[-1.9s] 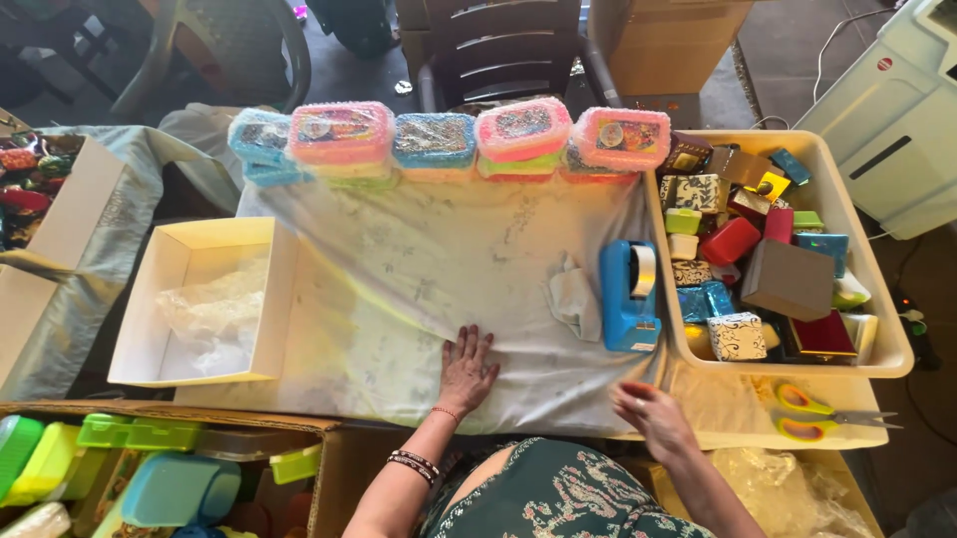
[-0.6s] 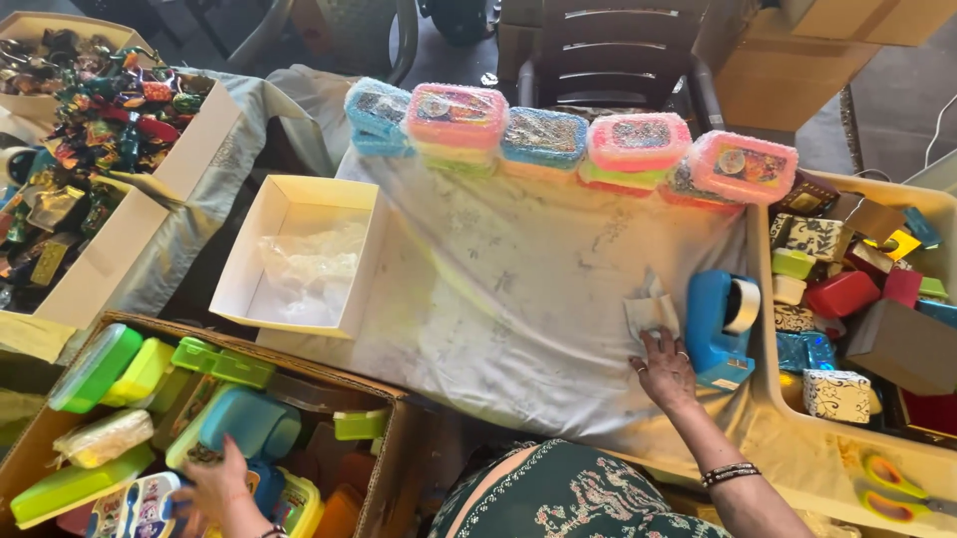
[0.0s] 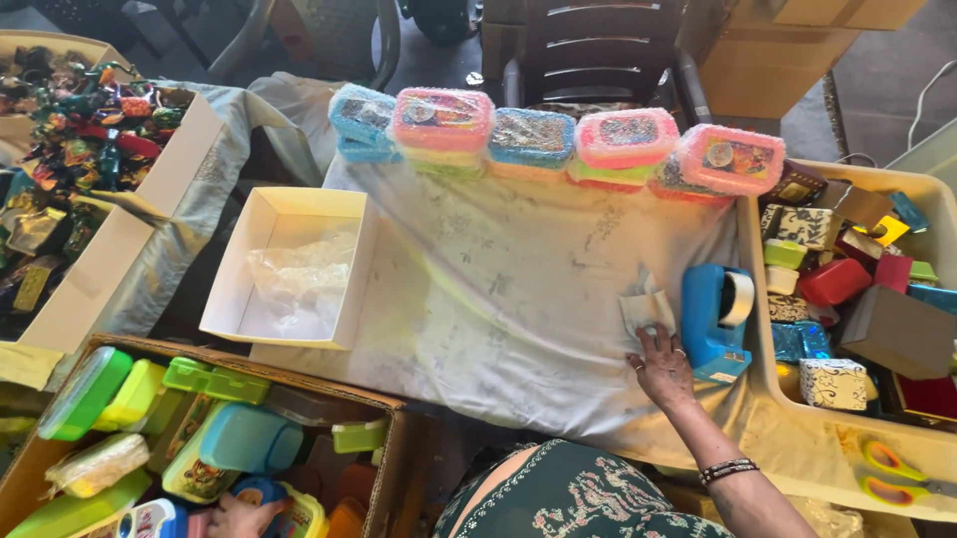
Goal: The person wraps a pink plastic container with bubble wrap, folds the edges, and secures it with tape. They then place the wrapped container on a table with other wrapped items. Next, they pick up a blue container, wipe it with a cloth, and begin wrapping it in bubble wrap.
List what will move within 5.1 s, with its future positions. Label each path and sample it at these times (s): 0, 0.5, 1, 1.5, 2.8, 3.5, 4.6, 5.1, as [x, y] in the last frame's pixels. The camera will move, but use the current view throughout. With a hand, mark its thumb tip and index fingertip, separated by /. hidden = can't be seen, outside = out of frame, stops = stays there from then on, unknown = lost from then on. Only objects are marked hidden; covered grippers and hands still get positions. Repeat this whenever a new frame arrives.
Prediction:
dark blue lunch box with cartoon lid: [257, 496] [338, 370] [569, 331] stops
white wiping cloth: [648, 309] [648, 309] [648, 309] [639, 326] [654, 349] [652, 357] stops
left hand: [297, 482]/[246, 476] [363, 391]/[320, 351] [547, 357]/[529, 300] [517, 385]/[499, 345] [430, 323]/[422, 309] [500, 273]/[497, 248] [495, 264]/[499, 269] [496, 266]/[497, 268]
right hand: [629, 356]/[639, 327] [630, 357]/[639, 328] [630, 359]/[640, 331] [629, 362]/[641, 355] [651, 382]/[658, 372] stops

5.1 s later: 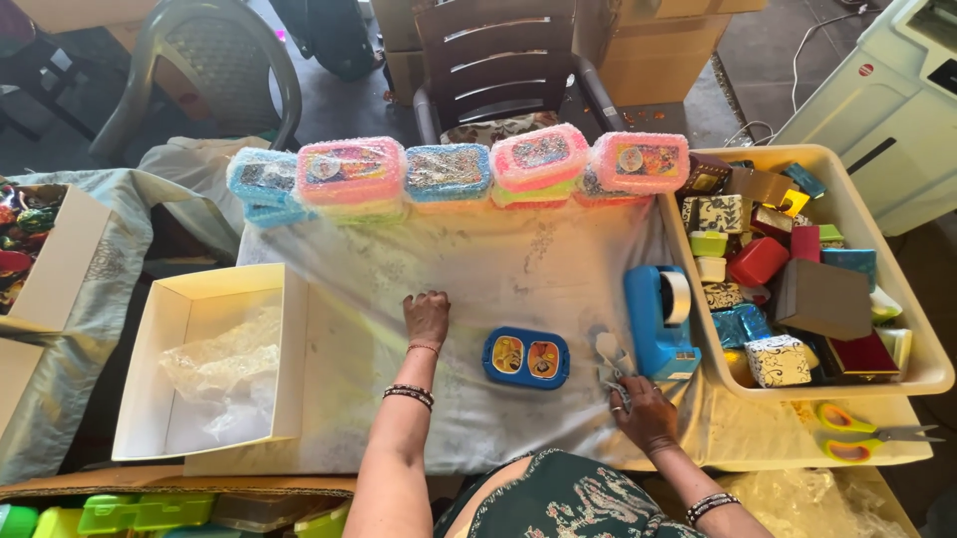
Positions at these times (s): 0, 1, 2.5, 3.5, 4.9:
dark blue lunch box with cartoon lid: [525, 357] [525, 357] [515, 362] [541, 337] [544, 293]
white wiping cloth: [613, 362] [614, 367] [549, 338] [566, 284] [586, 294]
left hand: [443, 301]/[444, 303] outside [519, 375]/[476, 357] [537, 330]/[527, 307] [540, 312]/[537, 297]
right hand: [616, 391]/[622, 381] [617, 398]/[623, 384] [558, 365]/[565, 356] [563, 306]/[569, 274] [604, 287]/[584, 274]

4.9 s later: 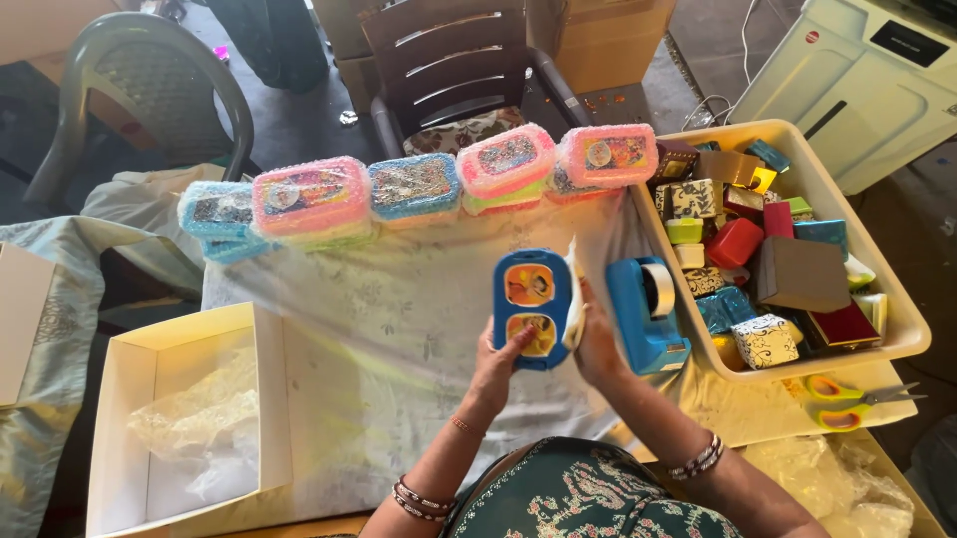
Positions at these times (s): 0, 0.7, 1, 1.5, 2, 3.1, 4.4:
dark blue lunch box with cartoon lid: [532, 308] [526, 320] [543, 307] [534, 325] [551, 337] [553, 323] [545, 350]
white wiping cloth: [574, 302] [560, 281] [512, 291] [562, 283] [575, 281] [518, 310] [565, 292]
left hand: [531, 329]/[526, 312] [505, 334]/[490, 295] [508, 324]/[484, 287] [518, 335]/[492, 293] [520, 335]/[507, 327] [523, 332]/[514, 307] [539, 342]/[535, 325]
right hand: [591, 294]/[570, 281] [553, 297]/[552, 293] [509, 337]/[506, 298] [571, 280]/[564, 279] [589, 281]/[574, 283] [535, 338]/[529, 308] [588, 300]/[563, 302]

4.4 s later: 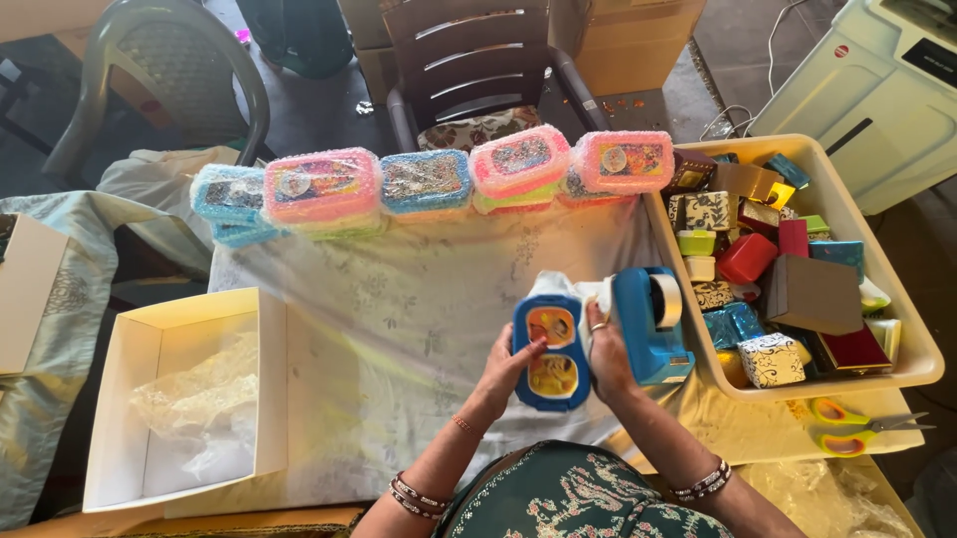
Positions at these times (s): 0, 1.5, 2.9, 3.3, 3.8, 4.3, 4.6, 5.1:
dark blue lunch box with cartoon lid: [550, 351] [555, 337] [549, 328] [569, 322] [548, 325] [556, 341] [532, 313] [545, 329]
white wiping cloth: [574, 294] [588, 292] [582, 280] [508, 306] [586, 283] [596, 287] [576, 321] [587, 287]
left hand: [545, 343]/[542, 326] [531, 345]/[516, 303] [509, 321]/[491, 296] [525, 340]/[514, 310] [533, 340]/[512, 295] [536, 339]/[525, 322] [524, 320]/[517, 302] [505, 326]/[491, 300]
right hand: [597, 304]/[572, 304] [601, 289]/[579, 297] [581, 294]/[580, 292] [515, 358]/[512, 316] [608, 286]/[585, 285] [620, 293]/[596, 287] [578, 320]/[551, 320] [582, 304]/[575, 304]

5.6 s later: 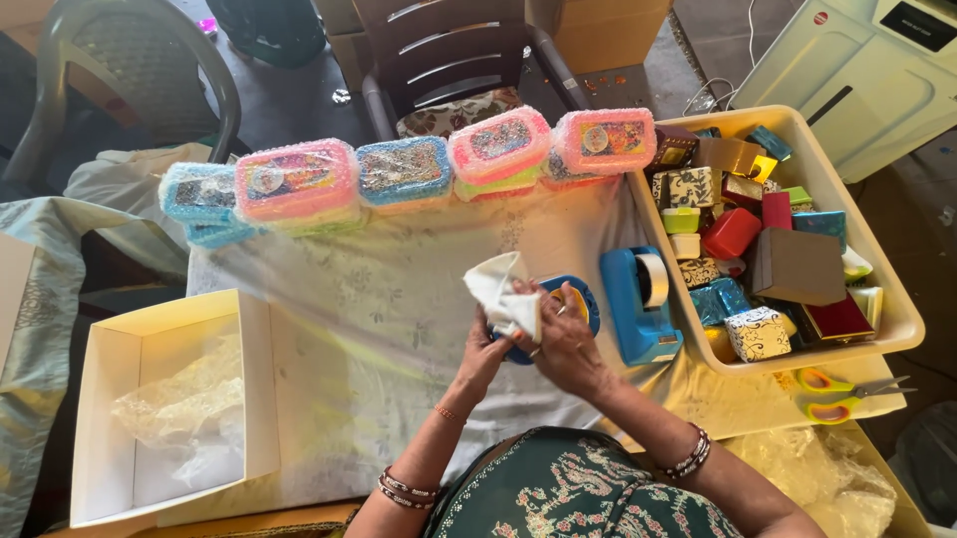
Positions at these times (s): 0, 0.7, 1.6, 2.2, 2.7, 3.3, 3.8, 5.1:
dark blue lunch box with cartoon lid: [556, 314] [523, 290] [501, 317] [474, 325] [464, 318] stops
white wiping cloth: [504, 296] [566, 326] [559, 311] [586, 308] stops
left hand: [515, 334]/[506, 306] [494, 307]/[475, 281] [469, 309]/[449, 296] [463, 332]/[429, 322] [461, 341]/[434, 320] [470, 354]/[451, 328] [546, 389]/[537, 362] [645, 400]/[646, 397]
right hand: [512, 335]/[510, 302] [567, 315]/[544, 305] [556, 315]/[550, 324] [582, 352]/[598, 315] [641, 416]/[649, 426] [763, 412]/[777, 411] [732, 453]/[731, 447] [700, 357]/[693, 344]

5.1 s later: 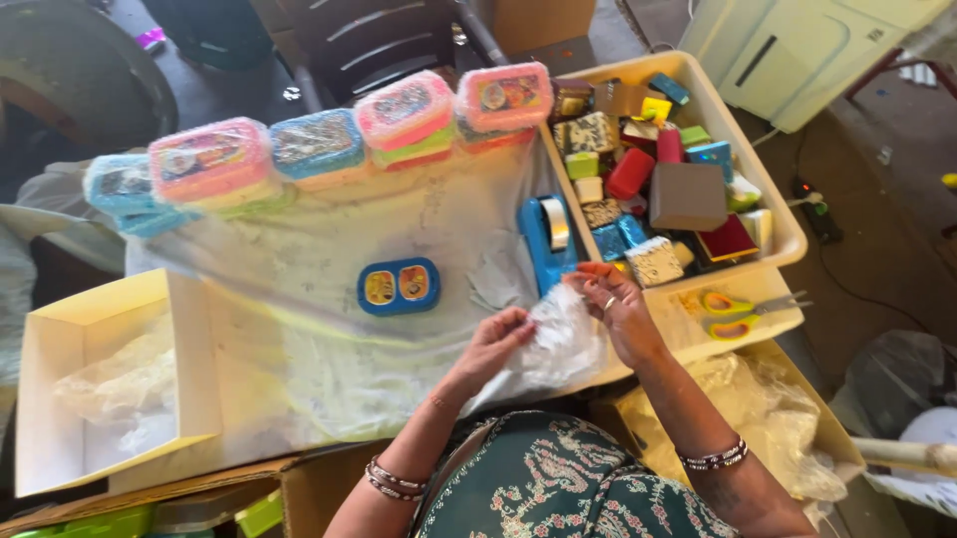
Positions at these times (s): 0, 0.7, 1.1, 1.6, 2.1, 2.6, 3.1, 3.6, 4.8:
clear bubble wrap sheet: [550, 341] [417, 291] [445, 313] [423, 327] [424, 326] [422, 321] [422, 323] [440, 317] [463, 303]
left hand: [539, 332]/[544, 332] [420, 296]/[412, 263] [441, 308]/[447, 293] [427, 295]/[422, 279] [405, 289]/[401, 283] [385, 286]/[381, 275] [413, 296]/[412, 287] [421, 314]/[420, 307] [408, 305]/[415, 296]
right hand: [584, 288]/[580, 277] [433, 325]/[452, 279] [480, 287]/[482, 267] [462, 296]/[460, 281] [467, 293]/[465, 285] [475, 284]/[471, 275] [461, 286]/[460, 273] [494, 270]/[478, 261] [524, 262]/[513, 242]

